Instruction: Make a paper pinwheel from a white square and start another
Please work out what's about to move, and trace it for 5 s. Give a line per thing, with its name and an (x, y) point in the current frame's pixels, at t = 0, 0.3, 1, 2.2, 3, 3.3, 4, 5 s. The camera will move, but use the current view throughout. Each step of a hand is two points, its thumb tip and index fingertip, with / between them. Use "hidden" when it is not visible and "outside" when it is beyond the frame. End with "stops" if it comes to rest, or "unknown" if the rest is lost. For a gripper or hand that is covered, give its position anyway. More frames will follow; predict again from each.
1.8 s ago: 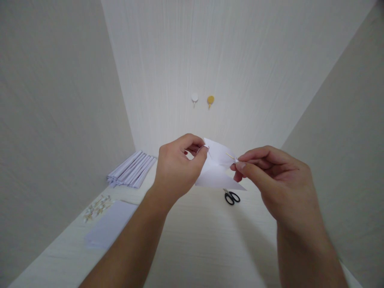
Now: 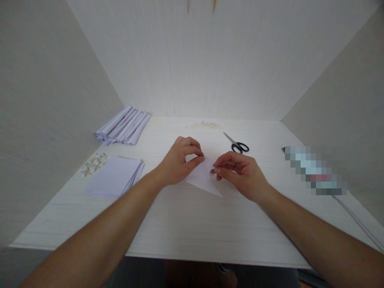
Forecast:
white paper pinwheel: (204, 175) (206, 172) (201, 172) (203, 175) (205, 178) (205, 177) (202, 187) (207, 164)
left hand: (204, 158)/(204, 160) (205, 156)/(207, 157) (207, 157)/(208, 161) (209, 163)/(206, 166) (211, 166)/(209, 168) (208, 167)/(206, 167) (209, 176)/(208, 175) (197, 157)/(197, 160)
right hand: (213, 171)/(216, 168) (216, 168)/(219, 165) (216, 165)/(220, 163) (215, 169)/(217, 169) (214, 171)/(218, 169) (214, 171)/(218, 169) (213, 182)/(210, 171) (217, 162)/(219, 157)

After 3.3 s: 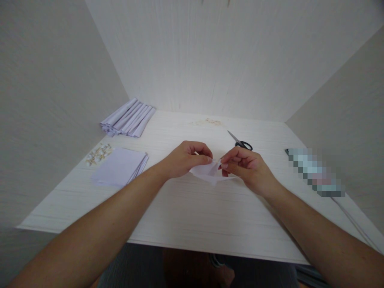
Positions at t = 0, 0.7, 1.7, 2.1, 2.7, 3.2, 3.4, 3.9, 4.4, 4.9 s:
white paper pinwheel: (210, 171) (207, 181) (213, 159) (209, 164) (214, 150) (214, 154) (215, 155) stops
left hand: (214, 161)/(211, 162) (214, 170)/(213, 169) (203, 152)/(202, 154) (209, 152)/(206, 154) (207, 150)/(203, 142) (207, 152)/(213, 153) (210, 154)/(214, 156) (213, 155)/(215, 159) stops
right hand: (220, 166)/(223, 164) (218, 176)/(216, 165) (223, 157)/(225, 153) (220, 168)/(213, 161) (221, 160)/(221, 156) stops

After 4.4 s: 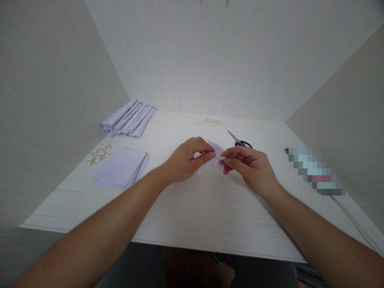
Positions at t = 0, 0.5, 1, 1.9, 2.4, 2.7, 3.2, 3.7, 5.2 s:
left hand: (215, 155)/(216, 159) (215, 157)/(217, 159) (215, 157)/(218, 159) (214, 155)/(215, 157) (213, 156)/(215, 156) (215, 158)/(216, 159) (216, 158)/(217, 159) (215, 157)/(216, 159) (215, 155)/(207, 152)

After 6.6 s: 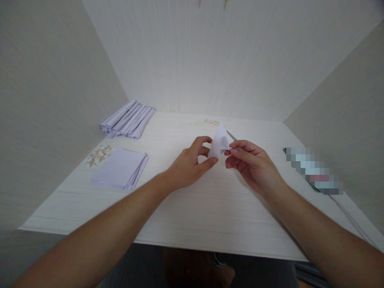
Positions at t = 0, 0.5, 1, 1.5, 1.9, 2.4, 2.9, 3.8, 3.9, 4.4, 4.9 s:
white paper pinwheel: (219, 146) (217, 147) (220, 153) (221, 159) (222, 160) (221, 160) (221, 160) (220, 156) stops
left hand: (217, 159)/(213, 144) (212, 159)/(213, 145) (213, 163)/(219, 151) (220, 165)/(222, 161) (223, 165)/(225, 167) (222, 165)/(225, 167) (221, 166)/(224, 168) (214, 157)/(215, 160) stops
right hand: (230, 151)/(232, 148) (225, 155)/(228, 151) (224, 159)/(230, 154) (228, 163)/(227, 163) (229, 164)/(227, 164) (229, 166)/(226, 166) (228, 166)/(225, 165) (222, 160)/(223, 159) stops

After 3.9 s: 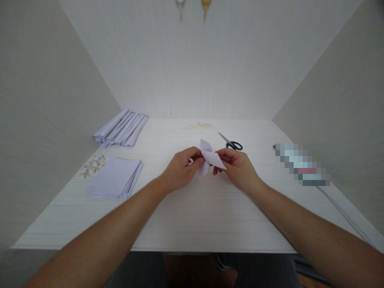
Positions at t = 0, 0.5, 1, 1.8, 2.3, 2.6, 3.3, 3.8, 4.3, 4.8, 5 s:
right hand: (208, 161)/(212, 161) (207, 162)/(211, 160) (208, 162)/(211, 161) (208, 161)/(212, 161) (208, 159)/(211, 162) (209, 161)/(213, 163) (208, 161)/(213, 165) (207, 162)/(213, 167) (206, 163)/(213, 168) (219, 149)/(220, 153) (219, 150)/(222, 153)

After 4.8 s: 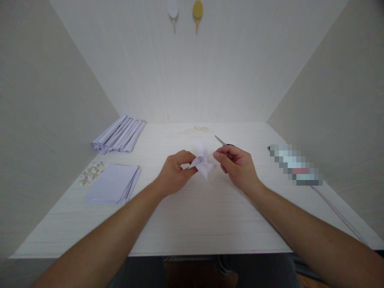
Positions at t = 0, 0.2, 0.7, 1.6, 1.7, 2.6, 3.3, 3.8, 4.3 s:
left hand: (202, 165)/(201, 169) (205, 164)/(203, 166) (207, 164)/(206, 169) (203, 164)/(205, 166) (203, 164)/(206, 167) (202, 162)/(204, 168) (198, 161)/(201, 162) stops
right hand: (213, 153)/(215, 157) (214, 154)/(217, 157) (208, 162)/(216, 163) (206, 163)/(215, 159) (205, 163)/(215, 160) (213, 154)/(213, 157) (210, 167)/(212, 156) (210, 162)/(208, 159) (207, 163)/(210, 169)

